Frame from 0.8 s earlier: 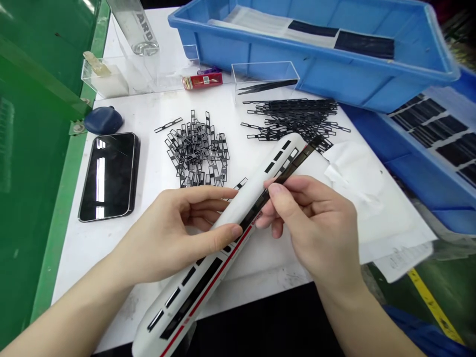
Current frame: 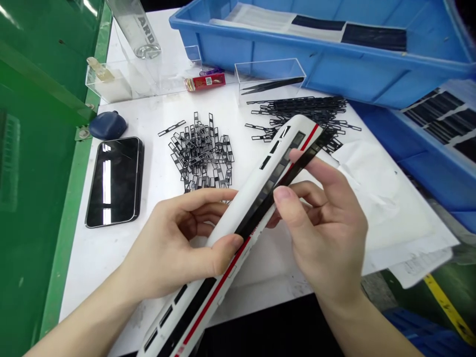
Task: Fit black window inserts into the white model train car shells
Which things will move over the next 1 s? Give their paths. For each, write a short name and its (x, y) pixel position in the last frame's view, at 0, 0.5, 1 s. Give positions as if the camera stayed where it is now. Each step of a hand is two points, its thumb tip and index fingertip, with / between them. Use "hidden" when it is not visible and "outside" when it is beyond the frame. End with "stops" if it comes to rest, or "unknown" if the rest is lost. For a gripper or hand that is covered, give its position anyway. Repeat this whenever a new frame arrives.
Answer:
white train car shell with red stripe: (232, 243) (241, 242) (244, 240)
left hand: (245, 239)/(247, 201) (247, 242)/(251, 206) (250, 249)/(252, 198)
right hand: (273, 192)/(291, 160) (271, 191)/(310, 146) (262, 201)/(287, 146)

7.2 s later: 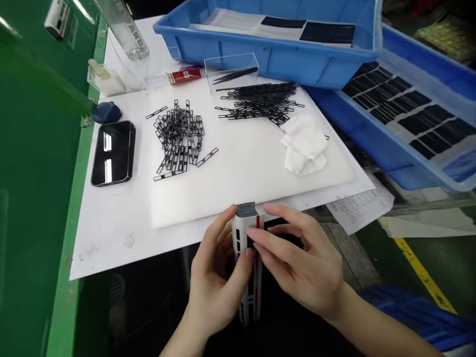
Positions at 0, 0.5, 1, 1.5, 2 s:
long dark window strip: (253, 243) (256, 250) (271, 278) (254, 257) (252, 257)
right hand: (263, 242)/(250, 234) (269, 237)/(261, 242) (270, 283)/(270, 280) (248, 256)/(252, 238) (243, 249)/(255, 243)

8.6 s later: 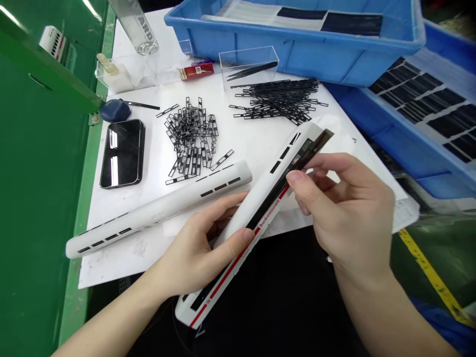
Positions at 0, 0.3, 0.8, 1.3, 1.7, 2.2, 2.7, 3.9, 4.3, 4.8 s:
white train car shell with red stripe: (251, 220) (260, 217) (262, 208) (263, 205) (266, 229) (260, 232) (276, 285) (272, 286) (261, 281) (238, 261)
long dark window strip: (290, 177) (286, 184) (283, 178) (285, 183) (282, 196) (274, 195) (277, 272) (266, 271) (250, 246) (225, 227)
left hand: (256, 230)/(258, 194) (256, 233)/(259, 194) (250, 236)/(250, 195) (247, 241)/(247, 196) (244, 250)/(242, 206) (237, 248)/(235, 206) (260, 263)/(258, 212) (274, 224)/(256, 196) (258, 213)/(237, 176) (233, 189)/(207, 151)
right hand: (288, 175)/(298, 172) (287, 177)/(333, 140) (254, 217)/(259, 199) (265, 201)/(268, 183) (303, 167)/(301, 157) (335, 139)/(314, 134) (276, 205)/(272, 213) (256, 274)/(270, 289) (245, 281)/(249, 276) (233, 288)/(247, 284)

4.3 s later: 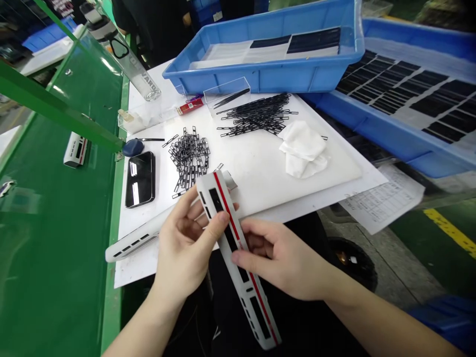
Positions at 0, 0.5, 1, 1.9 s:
white train car shell with red stripe: (238, 260) (219, 246) (210, 244) (211, 224)
long dark window strip: (229, 235) (209, 222) (195, 221) (193, 199)
left hand: (229, 209)/(216, 185) (206, 193)/(191, 171) (197, 205)/(174, 176) (218, 213)/(206, 195)
right hand: (227, 261)/(234, 260) (221, 269)/(233, 267) (216, 271)/(219, 267) (222, 251)/(213, 245)

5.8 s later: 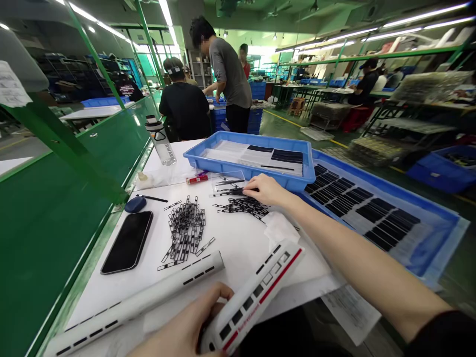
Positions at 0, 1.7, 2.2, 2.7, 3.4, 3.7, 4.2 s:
white train car shell with red stripe: hidden outside (206, 356) outside (221, 353) (218, 352) outside
black window frame insert: hidden (248, 298) (245, 309) (241, 321) (244, 307) (234, 307) (227, 312)
right hand: (243, 193)/(243, 190) (269, 288)/(273, 285) unknown

